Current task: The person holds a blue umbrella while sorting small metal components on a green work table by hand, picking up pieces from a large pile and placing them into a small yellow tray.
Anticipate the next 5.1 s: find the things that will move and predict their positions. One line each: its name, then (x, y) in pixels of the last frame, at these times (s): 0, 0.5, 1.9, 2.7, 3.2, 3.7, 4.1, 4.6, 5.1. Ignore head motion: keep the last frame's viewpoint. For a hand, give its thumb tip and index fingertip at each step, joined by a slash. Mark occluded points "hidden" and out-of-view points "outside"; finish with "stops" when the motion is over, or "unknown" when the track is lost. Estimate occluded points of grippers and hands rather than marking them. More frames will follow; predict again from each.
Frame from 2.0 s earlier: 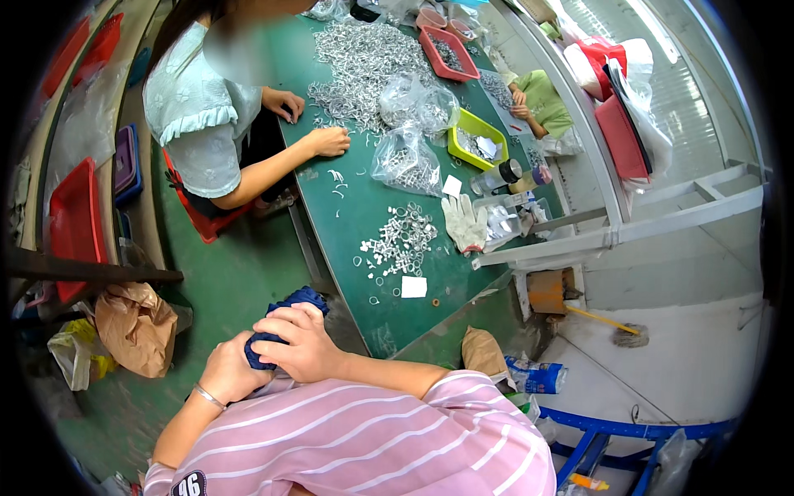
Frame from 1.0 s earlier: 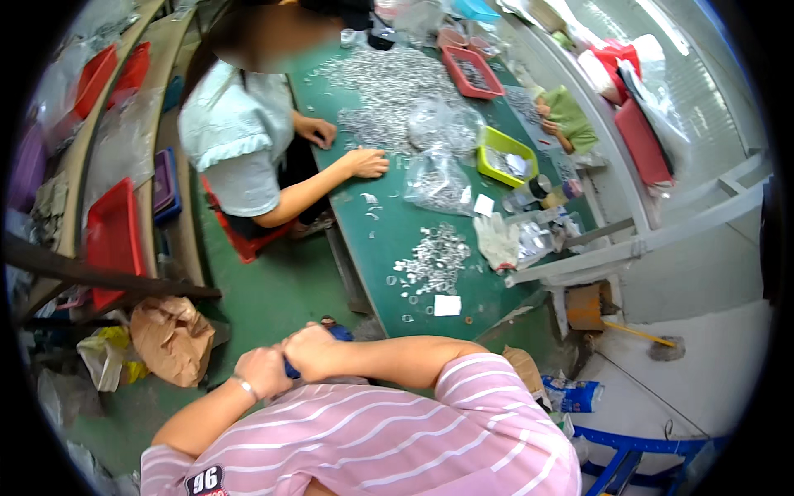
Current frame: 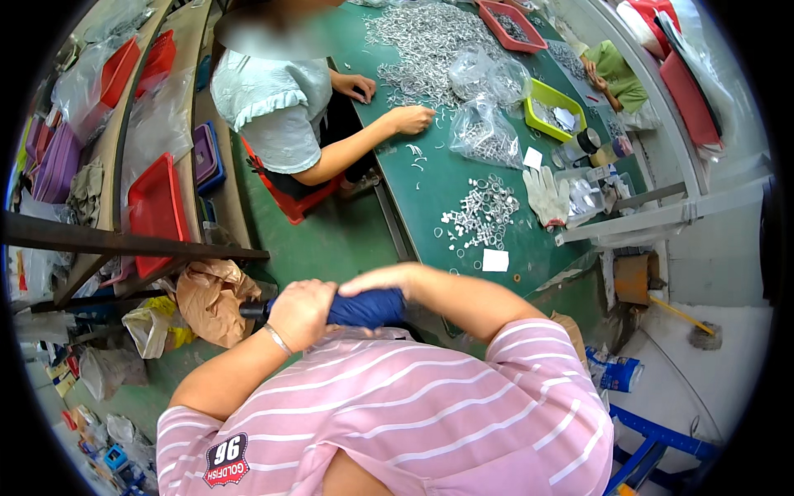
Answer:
folded blue umbrella: (357, 309) (301, 308) (355, 283) (346, 295) (351, 294) (364, 289) (365, 288) (347, 299) (353, 297)
small curved metal piece: hidden hidden (579, 122) (440, 179) (498, 152) (534, 149) (510, 150) (431, 161) hidden
left hand: (332, 318)/(331, 285) (313, 335)/(292, 316) (354, 310)/(335, 287) (343, 325)/(322, 298) (348, 323)/(329, 296) (359, 316)/(342, 288) (361, 315)/(342, 289) (352, 325)/(326, 302) (355, 323)/(331, 299)
right hand: (345, 283)/(350, 306) (432, 157)/(436, 150) (587, 126)/(583, 124) (447, 176)/(445, 176) (502, 153)/(507, 153) (534, 151)/(542, 148) (510, 155)/(512, 152) (438, 163)/(436, 160) (453, 154)/(451, 177)

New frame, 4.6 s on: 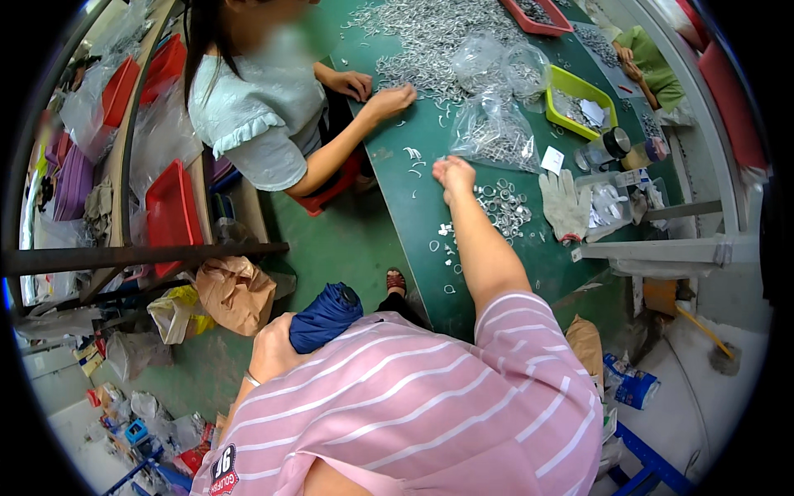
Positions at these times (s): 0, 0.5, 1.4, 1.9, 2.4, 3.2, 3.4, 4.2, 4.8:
folded blue umbrella: (323, 319) (328, 318) (332, 313) (319, 313) (338, 305) (331, 310) (331, 311) (375, 310) (357, 313)
left hand: (324, 346)/(303, 321) (327, 344)/(308, 318) (328, 341)/(310, 313) (319, 339)/(299, 315) (332, 332)/(313, 306) (327, 336)/(308, 313) (328, 340)/(307, 317) (358, 337)/(343, 308) (345, 342)/(329, 314)
right hand: (445, 163)/(444, 159) (444, 164)/(440, 192) (396, 184)/(390, 185) (448, 155)/(446, 147) (507, 105)/(513, 104) (455, 123)/(453, 121) (465, 125)/(463, 126) (635, 468)/(568, 493) (575, 88)/(596, 89)

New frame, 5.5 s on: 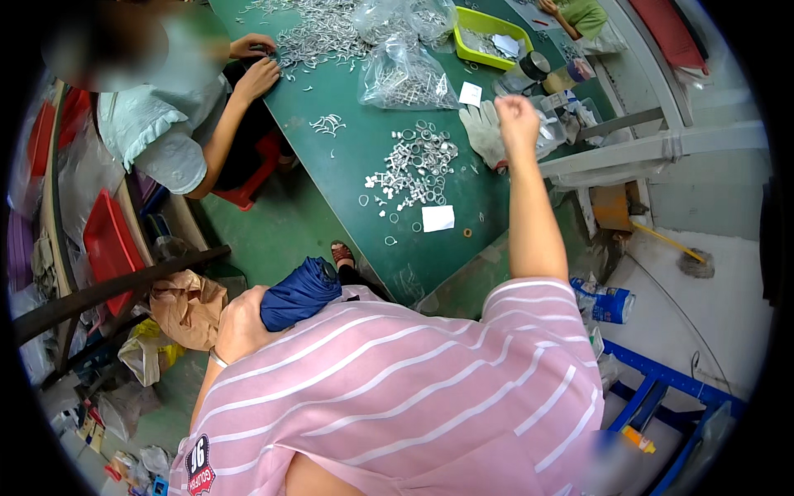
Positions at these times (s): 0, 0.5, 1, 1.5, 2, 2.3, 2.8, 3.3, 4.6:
folded blue umbrella: (298, 294) (306, 290) (301, 290) (309, 287) (315, 289) (317, 290) (305, 294) (305, 279) (306, 282)
small bunch of metal rings: hidden hidden hidden (456, 175) (446, 181) hidden hidden hidden (438, 195)
left hand: (291, 323)/(271, 293) (295, 320)/(279, 287) (296, 317)/(275, 287) (300, 315)/(282, 281) (308, 319)/(290, 288) (309, 321)/(290, 288) (299, 323)/(275, 298) (297, 307)/(274, 283) (293, 312)/(277, 279)
right hand: (496, 101)/(500, 103) (461, 186)/(463, 182) (445, 173)/(450, 173) (456, 176)/(458, 176) (449, 188)/(449, 185) (443, 189)/(446, 188) (465, 189)/(467, 188) (441, 188)/(443, 185) (443, 198)/(442, 191)

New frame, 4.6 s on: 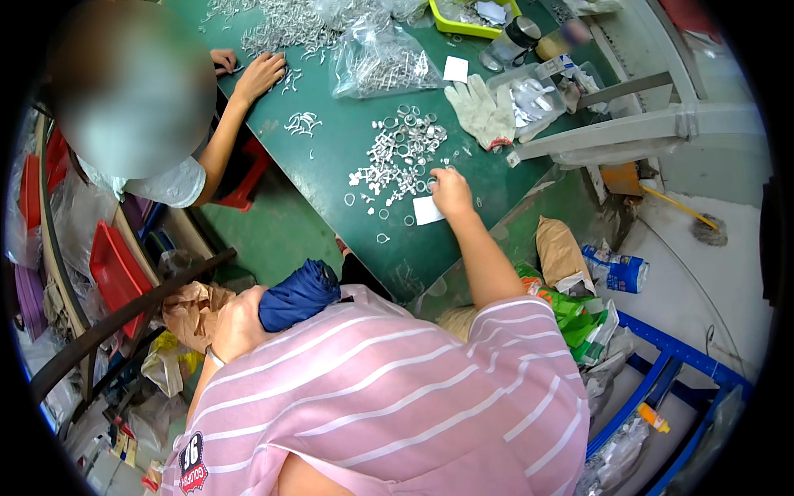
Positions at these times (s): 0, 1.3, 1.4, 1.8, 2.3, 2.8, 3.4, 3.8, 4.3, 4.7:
folded blue umbrella: (296, 296) (307, 306) (307, 305) (302, 308) (302, 311) (299, 315) (298, 319) stops
small bunch of metal rings: (431, 184) (447, 187) (443, 185) (435, 185) (427, 188) (409, 223) (417, 229) (420, 223) (415, 218) hidden
left hand: (288, 328)/(268, 297) (294, 334)/(277, 300) (293, 333)/(276, 300) (290, 336)/(273, 303) (290, 339)/(273, 305) (289, 344)/(271, 309) (288, 348)/(268, 317) stops
right hand: (436, 186)/(435, 179) (448, 190)/(447, 183) (447, 188)/(446, 181) (439, 186)/(437, 177) (429, 191)/(432, 185) (410, 225)/(411, 217) (418, 228)/(421, 219) (427, 217)/(426, 211) (409, 202)/(407, 203) (386, 213)/(392, 207)

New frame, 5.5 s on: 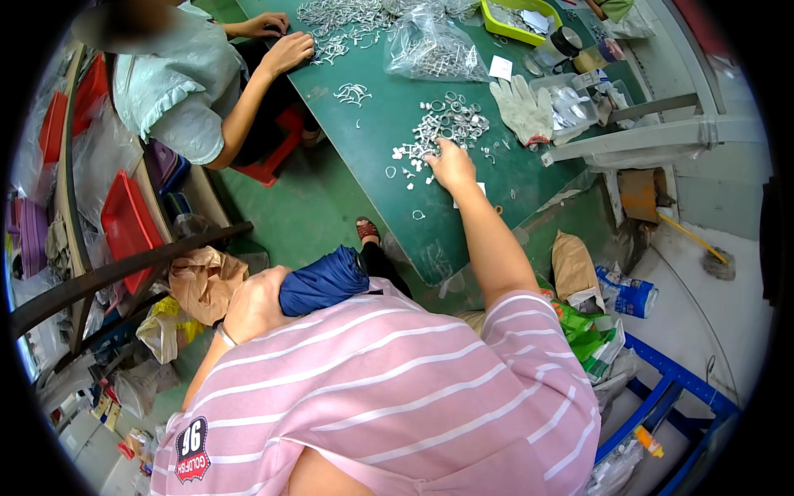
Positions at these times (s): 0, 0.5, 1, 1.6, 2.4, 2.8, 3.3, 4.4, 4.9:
folded blue umbrella: (321, 281) (327, 278) (334, 274) (336, 270) (339, 268) (332, 260) (320, 257) (338, 256) (330, 253)
left hand: (309, 311)/(291, 279) (314, 307)/(296, 274) (319, 303)/(303, 268) (321, 297)/(304, 263) (324, 296)/(310, 262) (318, 291)/(298, 256) (311, 290)/(288, 257) (324, 286)/(305, 252) (317, 280)/(299, 247)
right hand: (428, 157)/(437, 142) (455, 144)/(458, 123) (465, 137)/(464, 130) (492, 147)/(496, 145) (497, 141)/(494, 148) (471, 145)/(470, 141) (483, 132)/(478, 126) (487, 135)/(488, 126) (488, 129)/(488, 126)

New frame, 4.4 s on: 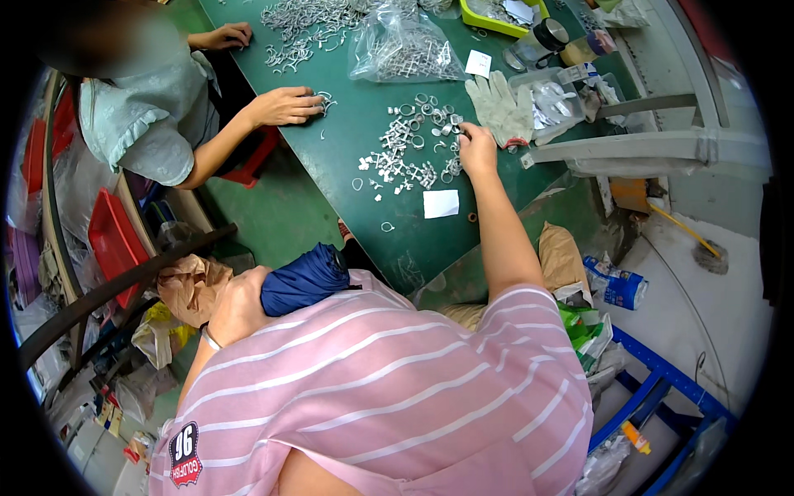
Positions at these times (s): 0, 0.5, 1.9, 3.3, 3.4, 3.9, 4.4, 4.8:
folded blue umbrella: (303, 280) (296, 276) (296, 275) (280, 295) (278, 297) (287, 297) (313, 293) (314, 292)
left hand: (291, 310)/(272, 277) (284, 304)/(266, 272) (283, 306)/(265, 271) (277, 327)/(255, 303) (276, 329)/(254, 304) (278, 325)/(258, 296) (296, 320)/(282, 285) (298, 319)/(282, 285)
right hand: (462, 136)/(463, 126) (464, 130)/(464, 126) (456, 150)/(454, 145) (358, 110)/(358, 100) (361, 104)/(358, 93) (385, 133)/(387, 129) (468, 164)/(468, 160) (451, 156)/(459, 151)

